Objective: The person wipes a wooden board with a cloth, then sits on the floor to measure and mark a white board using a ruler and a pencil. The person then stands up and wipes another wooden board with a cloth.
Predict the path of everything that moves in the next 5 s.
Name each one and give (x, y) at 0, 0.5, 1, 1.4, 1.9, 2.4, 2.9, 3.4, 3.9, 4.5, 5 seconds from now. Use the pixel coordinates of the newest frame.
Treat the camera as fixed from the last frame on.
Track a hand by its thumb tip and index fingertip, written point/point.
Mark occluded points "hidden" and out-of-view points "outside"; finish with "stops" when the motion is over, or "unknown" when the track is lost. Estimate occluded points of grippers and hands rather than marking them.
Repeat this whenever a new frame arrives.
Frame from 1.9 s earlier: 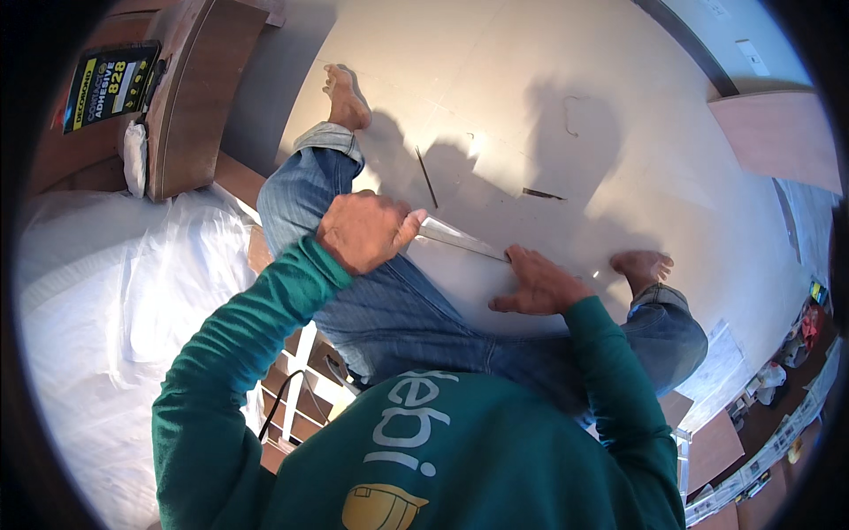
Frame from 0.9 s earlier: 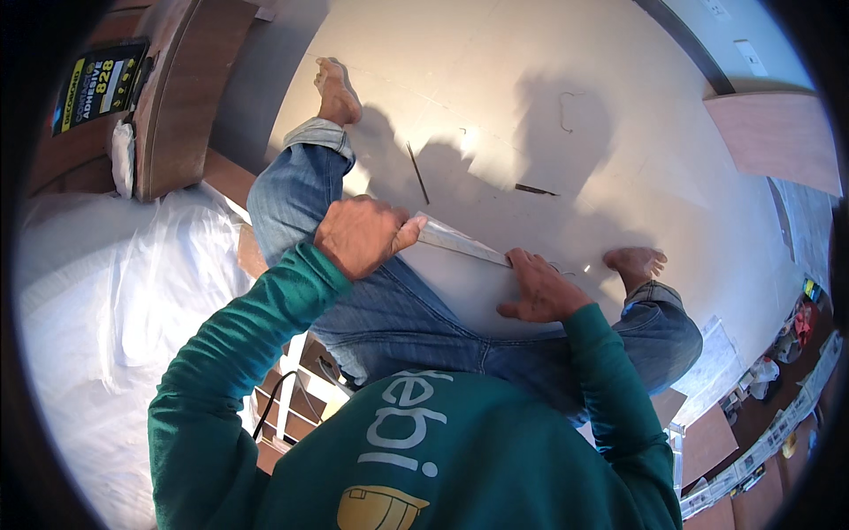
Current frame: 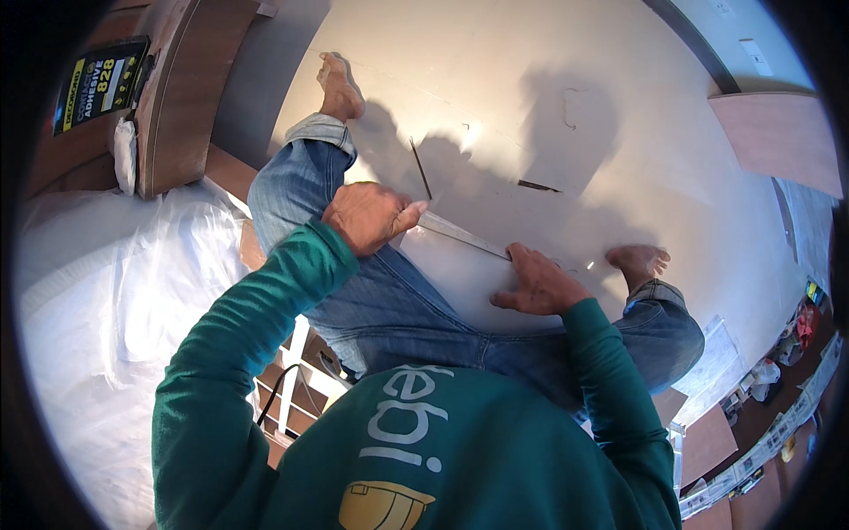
steel ruler: (464, 236) (454, 232) (458, 225) (458, 219) (419, 71) (448, 169) (443, 238) (446, 230) (446, 231) (451, 223) (451, 94)
white laminated board: (480, 285) (480, 285) (480, 285) (480, 285) (475, 278) (463, 277) (463, 277) (463, 277) (463, 277) (463, 277) (528, 288)
left hand: (422, 207)/(396, 215) (412, 208)/(381, 213) (414, 193)/(389, 202) (412, 178)/(382, 187) (359, 94)/(354, 133) (398, 159)/(360, 170) (397, 236)/(350, 221) (399, 218)/(364, 207) (396, 219)/(364, 206) (408, 193)/(382, 186) (380, 109)/(354, 130)
right hand: (496, 300)/(511, 261) (473, 294)/(500, 253) (472, 270)/(502, 255) (475, 270)/(497, 230) (480, 220)/(494, 246) (568, 165)/(594, 146) (468, 279)/(496, 250) (468, 288)/(497, 255) (463, 294)/(499, 259) (468, 270)/(501, 242) (416, 257)/(439, 210)

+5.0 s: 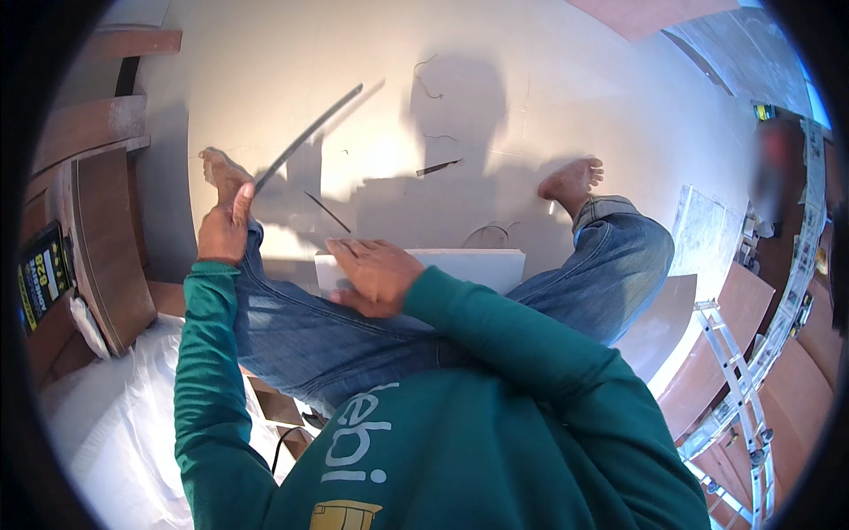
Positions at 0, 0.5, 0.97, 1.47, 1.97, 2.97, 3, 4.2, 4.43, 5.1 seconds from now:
steel ruler: (302, 136) (336, 149) (309, 151) (313, 152) (316, 138) (527, 149) (528, 153) (414, 262) (417, 267) (408, 264)
white laminated board: (440, 272) (419, 285) (423, 269) (409, 285) (410, 285) (431, 290) (431, 291) (423, 294) stops
left hand: (248, 186)/(243, 213) (272, 191)/(258, 223) (256, 193)/(248, 226) (261, 200)/(256, 233) (265, 186)/(260, 219) (399, 271)/(407, 259) (397, 270)/(406, 260) (357, 270)/(364, 246) (356, 279)/(368, 248) (361, 279)/(358, 247)
right hand: (340, 295)/(341, 242) (507, 279)/(506, 245) (351, 299)/(352, 250) (471, 276)/(453, 248) (454, 297)/(454, 249) (544, 171)/(494, 190) (546, 176)/(496, 195) (475, 278)/(480, 274) (471, 283)/(476, 280) (463, 280)/(468, 276)

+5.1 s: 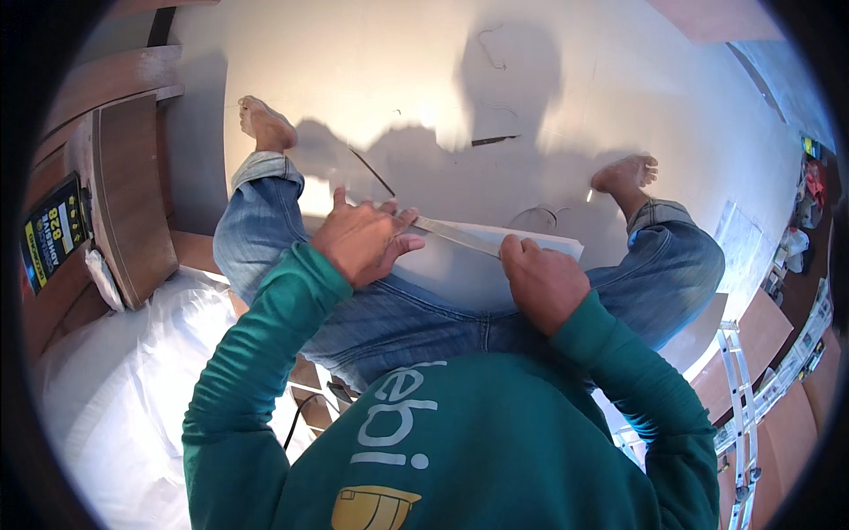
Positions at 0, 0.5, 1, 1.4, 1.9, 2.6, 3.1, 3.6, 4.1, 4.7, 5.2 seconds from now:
steel ruler: (464, 238) (475, 232) (507, 230) (536, 240) (560, 244) (702, 120) (686, 94) (750, 114) (724, 331) (653, 353) (682, 331)
white laminated board: (462, 272) (462, 272) (462, 272) (462, 272) (462, 272) (477, 257) (449, 247) (489, 254) (395, 224) (430, 260) (482, 310)
left hand: (412, 249)/(410, 213) (420, 246)/(415, 217) (454, 254)/(444, 217) (481, 260)/(464, 218) (500, 262)/(478, 220) (456, 242)/(478, 219) (302, 205)/(317, 185) (493, 242)/(487, 208) (538, 237)/(553, 223) (558, 269)/(531, 247) (567, 278)/(519, 252)
right hand: (519, 264)/(525, 260) (524, 254)/(527, 250) (545, 255)/(550, 252) (562, 258)/(564, 254) (575, 262)/(576, 255) (684, 146)/(687, 151) (674, 133)/(678, 141) (713, 104)/(704, 111) (679, 315)/(673, 322) (621, 362)/(619, 379) (617, 167)/(618, 170)

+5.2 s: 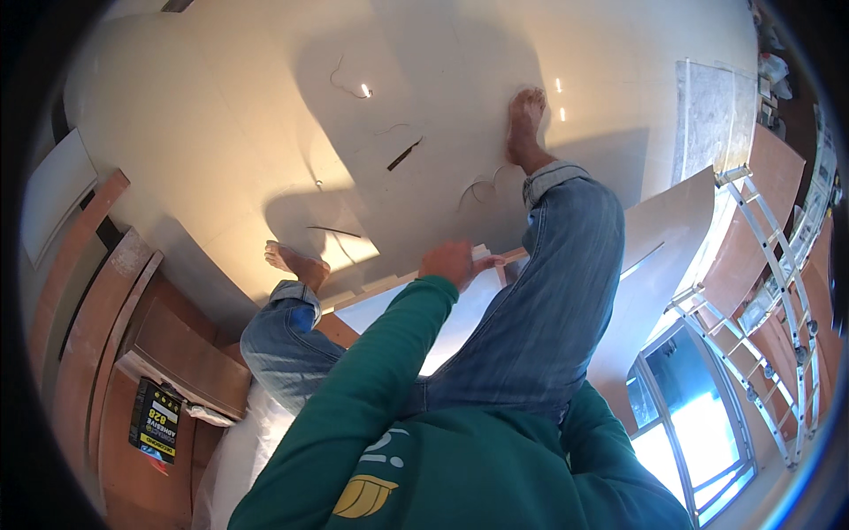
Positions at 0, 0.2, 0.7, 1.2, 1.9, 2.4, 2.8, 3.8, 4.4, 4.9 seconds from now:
steel ruler: (637, 264) (637, 264) hidden hidden hidden hidden hidden (706, 279) (368, 241) (396, 243)
white laminated board: (451, 311) (434, 314) (417, 316) (417, 334) (411, 332) (456, 305) (416, 306) stops
left hand: (502, 263)/(462, 251) (467, 248)/(432, 244) (396, 237)/(379, 259) (329, 299)/(340, 320) (325, 316)/(338, 319) (438, 296)/(442, 262) (448, 282)/(444, 245) (468, 408)/(452, 368) (307, 307)/(313, 300) (321, 280)/(307, 267)
right hand: (527, 108)/(534, 104) (518, 89)/(518, 89) (519, 84)/(516, 89) (506, 87)/(515, 85) (505, 96)/(515, 91) (509, 93)/(518, 87) (562, 149)/(568, 139) (683, 289)/(684, 283) (476, 328)/(457, 310) (469, 268)/(476, 256)

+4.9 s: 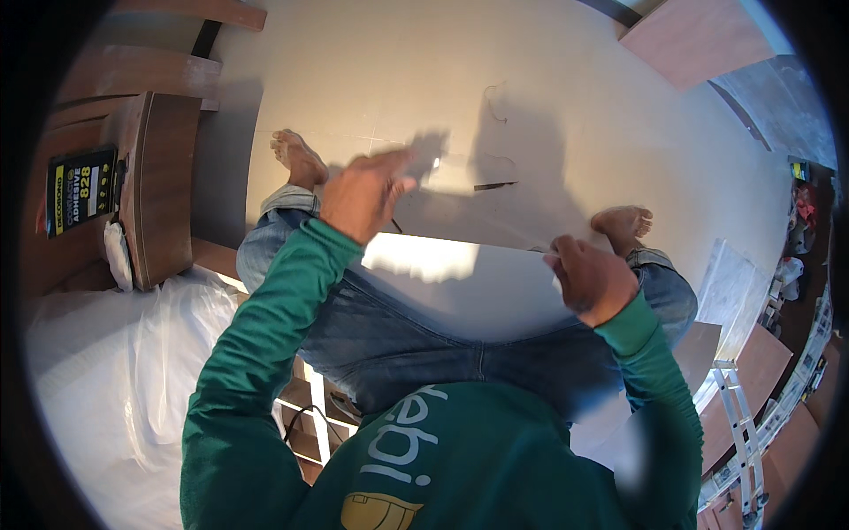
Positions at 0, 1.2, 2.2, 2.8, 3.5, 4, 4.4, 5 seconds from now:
steel ruler: (488, 212) (463, 256) (446, 248) (461, 255) (487, 263) (495, 252) (502, 254) (518, 254)
left hand: (407, 180)/(408, 155) (406, 241)/(405, 238) (394, 231)/(398, 227) (406, 233)/(395, 239) (435, 260)/(436, 238) (453, 244)/(430, 248) (462, 244)/(437, 249) (478, 241)/(454, 243)
right hand: (553, 264)/(564, 257) (528, 285)/(539, 284) (513, 273)/(519, 272) (528, 285)/(539, 284) (543, 286)/(548, 282) (529, 269)/(548, 265) (537, 271)/(555, 268) (561, 269)/(571, 267)

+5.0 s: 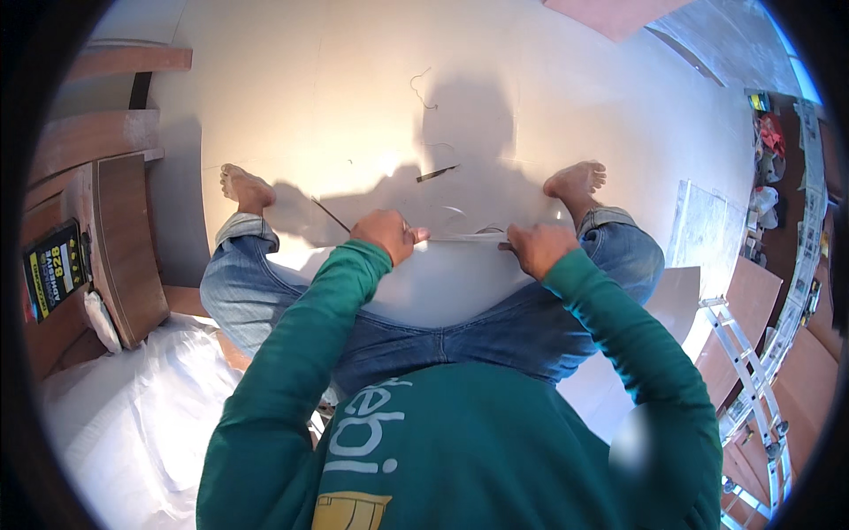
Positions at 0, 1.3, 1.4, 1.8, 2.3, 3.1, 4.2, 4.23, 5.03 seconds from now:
steel ruler: (464, 237) (505, 237) (520, 239) (535, 238) (548, 235) (404, 116) (389, 262) (388, 262) (378, 250)
left hand: (422, 233)/(400, 239) (463, 242)/(457, 241) (472, 244)/(466, 245) (491, 240)/(481, 245) (505, 238)/(492, 245) (389, 160)/(383, 168) (344, 278)/(320, 279) (343, 277)/(321, 277) (334, 256)/(315, 264)
right hand: (511, 244)/(521, 239) (553, 244)/(558, 239) (560, 247)/(569, 242) (572, 246)/(585, 243) (581, 243)/(589, 241) (415, 225)/(433, 179) (439, 294)/(457, 247) (439, 293)/(458, 247) (420, 290)/(453, 242)

